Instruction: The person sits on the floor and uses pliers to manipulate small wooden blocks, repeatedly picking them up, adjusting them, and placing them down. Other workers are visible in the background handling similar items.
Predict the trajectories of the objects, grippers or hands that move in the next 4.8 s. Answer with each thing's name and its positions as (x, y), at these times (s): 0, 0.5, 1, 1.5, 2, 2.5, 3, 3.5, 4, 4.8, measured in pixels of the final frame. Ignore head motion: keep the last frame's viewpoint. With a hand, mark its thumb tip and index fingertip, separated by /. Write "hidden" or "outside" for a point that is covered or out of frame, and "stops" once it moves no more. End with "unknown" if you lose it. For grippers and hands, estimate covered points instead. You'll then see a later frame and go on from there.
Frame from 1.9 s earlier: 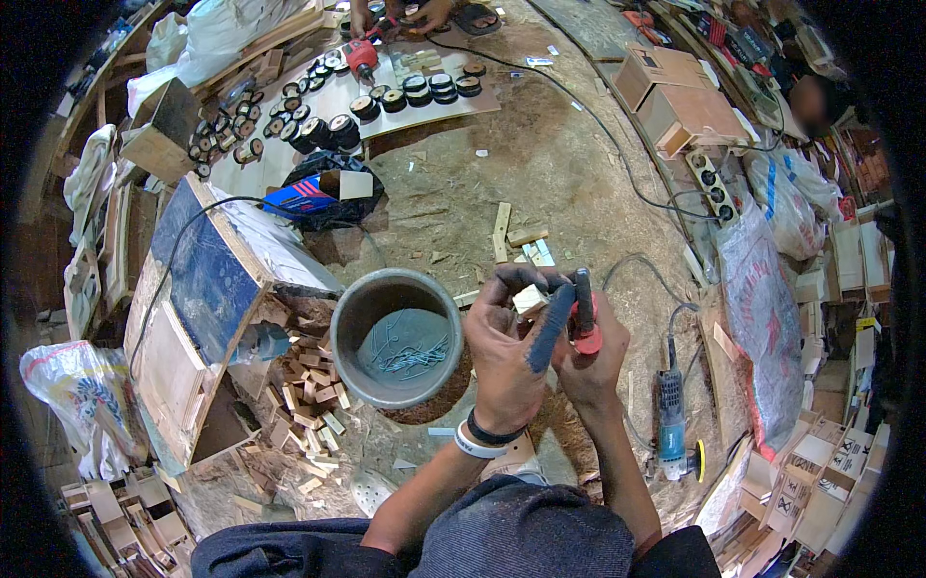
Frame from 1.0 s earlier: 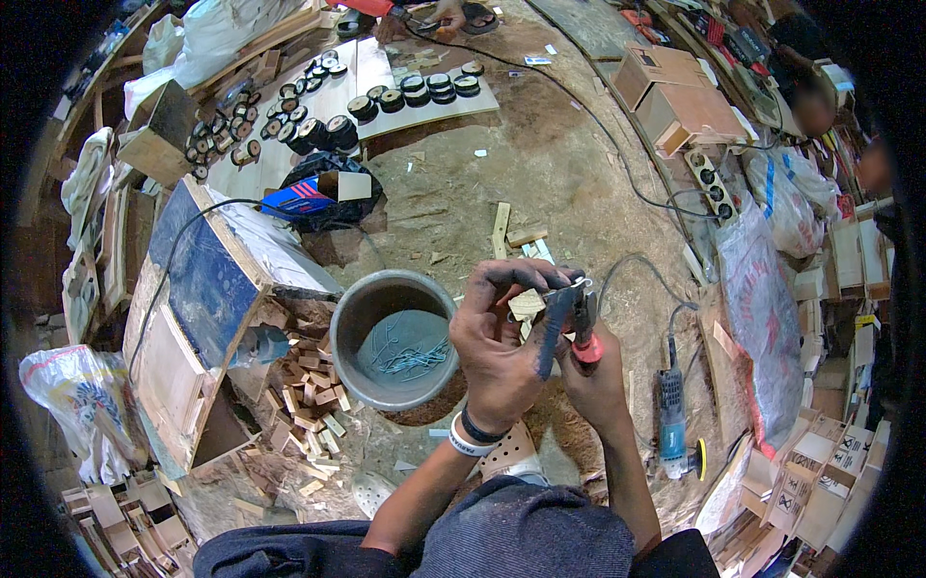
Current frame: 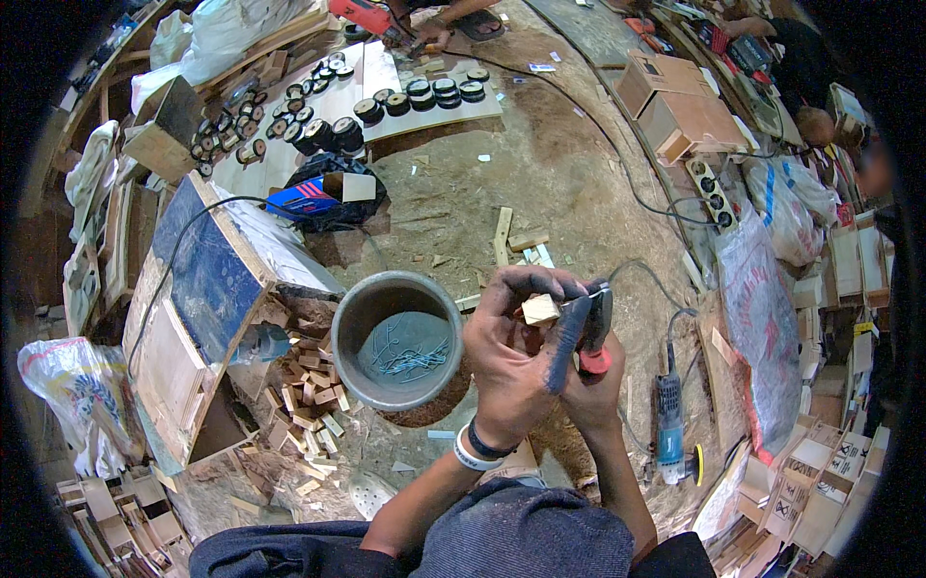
red-handled pliers: (595, 341) (596, 336) (602, 339) (599, 342) (605, 335) (623, 341) (653, 338) (663, 334) (654, 326) (645, 314)
small wooden block: (540, 309) (532, 303) (536, 307) (535, 315) (516, 287) (576, 325) (594, 310) (600, 308) (593, 307) (571, 306)
left hand: (583, 305)/(555, 286) (576, 305)/(548, 277) (576, 307)/(562, 285) (580, 305)/(563, 290) (552, 288)/(535, 277) (569, 305)/(585, 293) (570, 317)/(573, 315) (578, 319)/(574, 310) (567, 318)/(567, 318) (547, 313)/(547, 311)
right hand: (552, 331)/(559, 320) (559, 336)/(569, 295) (577, 346)/(587, 291) (565, 330)/(580, 313) (575, 350)/(578, 338) (572, 341)/(596, 332) (597, 329)/(617, 317) (600, 332)/(625, 321) (604, 324)/(622, 313) (611, 326)/(621, 312)

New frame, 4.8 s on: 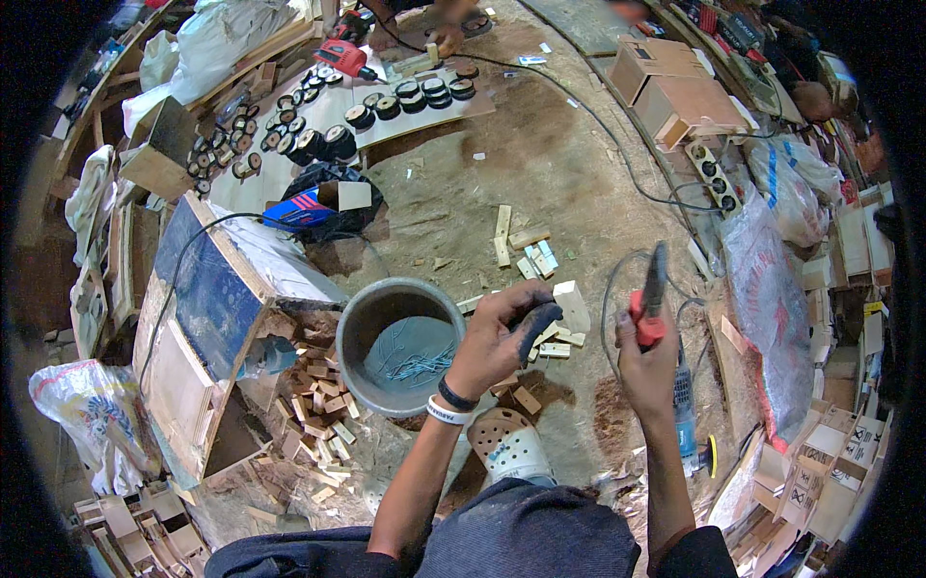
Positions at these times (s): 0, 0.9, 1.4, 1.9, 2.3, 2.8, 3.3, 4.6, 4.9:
red-handled pliers: (650, 308) (630, 343) (619, 339) (590, 361) (576, 379) (569, 387) (588, 355) (601, 329) (600, 330)
small wooden block: (572, 306) (585, 159) stops
left hand: (549, 313)/(549, 310) (523, 341)/(519, 328) (537, 315)/(534, 297) (547, 301)/(553, 293) (548, 322)/(565, 314) (543, 332)/(552, 311) (550, 323)/(546, 291) (549, 338)/(557, 305) (549, 335)/(556, 314)
right hand: (615, 322)/(625, 308) (605, 362)/(608, 344) (596, 359)/(597, 340) (570, 392)/(575, 374) (562, 429)/(542, 388) (565, 425)/(541, 412) (583, 377)/(583, 356) (597, 339)/(616, 301) (596, 339)/(616, 300)

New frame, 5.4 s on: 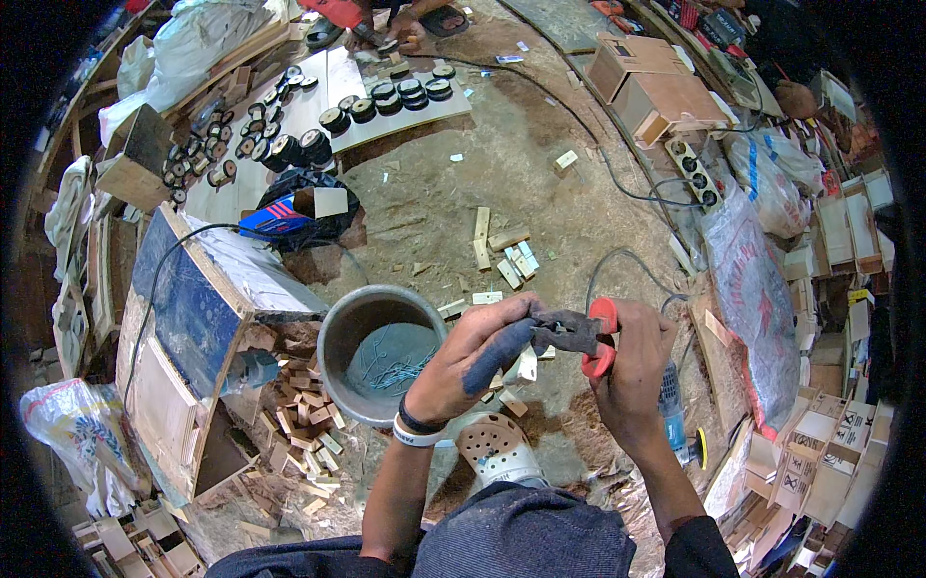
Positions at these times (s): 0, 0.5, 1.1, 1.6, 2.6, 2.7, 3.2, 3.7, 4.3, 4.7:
red-handled pliers: (592, 337) (584, 324) (581, 323) (578, 318) (586, 334) (586, 330) (591, 319) (595, 328) (620, 327) (618, 381)
left hand: (527, 326)/(542, 323) (540, 317)/(541, 300) (531, 322)/(532, 310) (532, 317)/(533, 302) (539, 336)/(546, 318) (536, 333)/(544, 310) (544, 331)/(545, 300) (550, 332)/(552, 312) (559, 316)/(561, 302) (549, 282)/(546, 254)
right hand: (586, 341)/(605, 306) (591, 343)/(607, 303) (581, 332)/(600, 305) (573, 334)/(580, 318) (584, 341)/(592, 319) (585, 338)/(594, 310) (593, 327)/(608, 277) (593, 334)/(605, 301) (597, 342)/(600, 327) (605, 388)/(600, 391)

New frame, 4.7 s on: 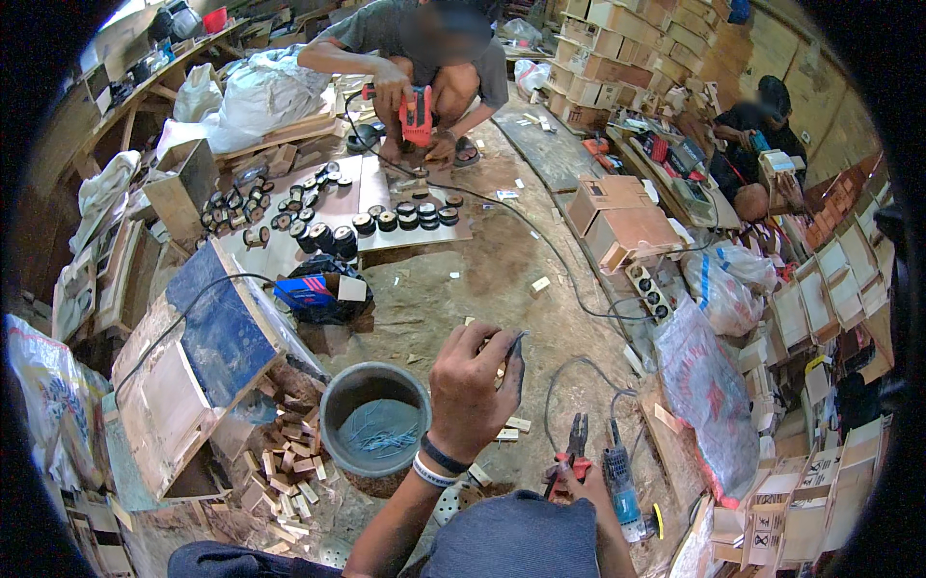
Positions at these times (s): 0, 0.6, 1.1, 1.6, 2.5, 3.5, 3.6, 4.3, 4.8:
red-handled pliers: (573, 458) (555, 465) (565, 455) (560, 452) (461, 375) (382, 461) (377, 460) (394, 409) (361, 407)
small wooden block: (501, 370) (501, 361) (513, 318) stops
small wooden block: hidden hidden hidden hidden (241, 291) (193, 326) (194, 324) (239, 341) (224, 377)
left hand: (513, 353)/(512, 335) (492, 345)/(480, 333) (515, 443)/(512, 421) (514, 430)/(507, 421) (260, 309)/(290, 289) (186, 344)/(221, 339) (187, 343)/(223, 337) (259, 324)/(254, 313) (246, 351)/(238, 334)
right hand: (561, 463)/(557, 468) (545, 476)/(540, 473) (554, 472)/(547, 459) (543, 473)/(548, 453) (463, 463)/(436, 377) (390, 536)/(360, 469) (390, 537)/(355, 475) (405, 455)/(391, 405) (363, 421)/(373, 331)

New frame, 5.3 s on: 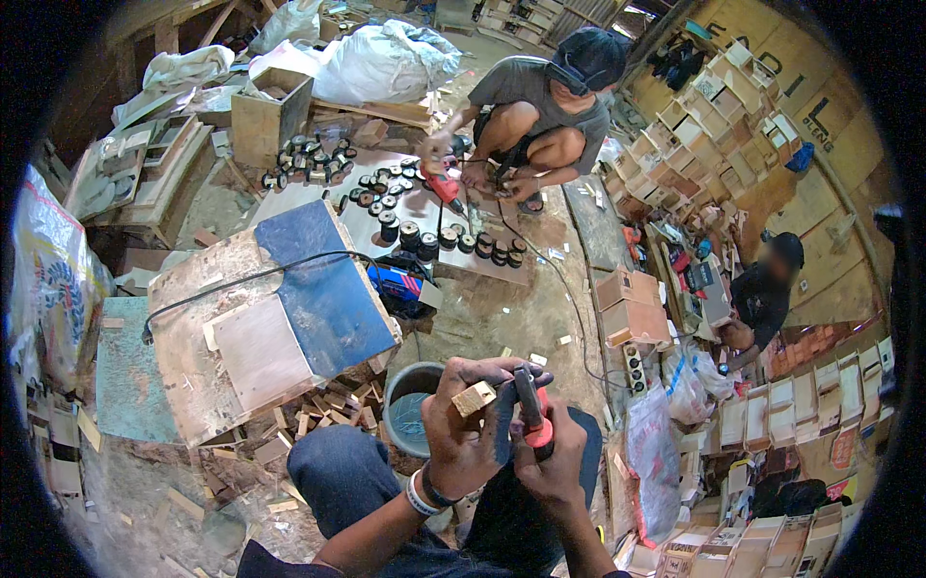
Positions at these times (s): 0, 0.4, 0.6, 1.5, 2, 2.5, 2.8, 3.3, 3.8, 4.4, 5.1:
red-handled pliers: (535, 422) (537, 428) (548, 415) (673, 427) (690, 442) (685, 435) (654, 449) (600, 479) (601, 483) (608, 456) (611, 456)
small wooden block: (473, 399) (491, 413) (497, 424) hidden hidden hidden hidden hidden hidden hidden hidden
small wooden block: hidden hidden hidden hidden hidden (583, 405) (704, 365) (701, 391) (710, 400) (716, 413) (729, 425)
left hand: (523, 398)/(505, 374) (538, 411)/(512, 385) (544, 413)/(518, 386) (506, 400)/(496, 395) (500, 438)/(507, 424) (526, 415)/(522, 408) (582, 368)/(577, 354) (628, 417)/(614, 397) (631, 424)/(614, 404) (622, 415)/(615, 388) (611, 428)/(624, 404)
right hand: (516, 425)/(531, 405) (505, 427)/(512, 410) (518, 426)/(521, 410) (659, 437)/(657, 409) (683, 455)/(674, 422) (678, 448)/(668, 413) (635, 468)/(624, 442) (587, 515)/(561, 488) (594, 519)/(558, 493) (589, 476)/(597, 455) (592, 471)/(626, 433)

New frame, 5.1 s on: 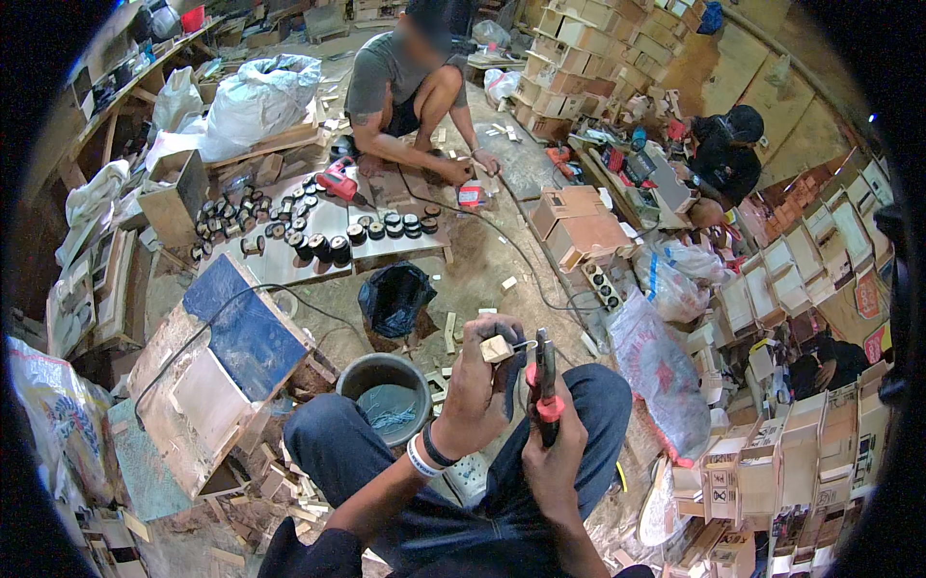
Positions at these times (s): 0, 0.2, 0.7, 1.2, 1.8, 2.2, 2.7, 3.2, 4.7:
red-handled pliers: (547, 396) (539, 397) (538, 401) (555, 397) (654, 394) (637, 397) (636, 394) (617, 394) (539, 435)
small wooden block: (496, 348) (501, 355) (513, 374) (544, 388) (481, 338) (483, 312) stops
small wooden block: hidden hidden hidden hidden hidden hidden hidden (499, 335) (493, 358)
left hand: (517, 368)/(509, 338) (522, 374)/(516, 340) (523, 381)/(519, 343) (521, 376)/(521, 342) (469, 357)/(460, 348) (460, 418)/(461, 393) (465, 402)/(464, 386) (495, 350)/(500, 319) (520, 373)/(516, 359)
right hand: (534, 419)/(553, 367) (534, 422)/(556, 365) (514, 414)/(527, 388) (536, 419)/(540, 399) (643, 406)/(633, 384) (630, 411)/(613, 392) (633, 410)/(609, 389) (610, 411)/(590, 391) (532, 474)/(526, 445)

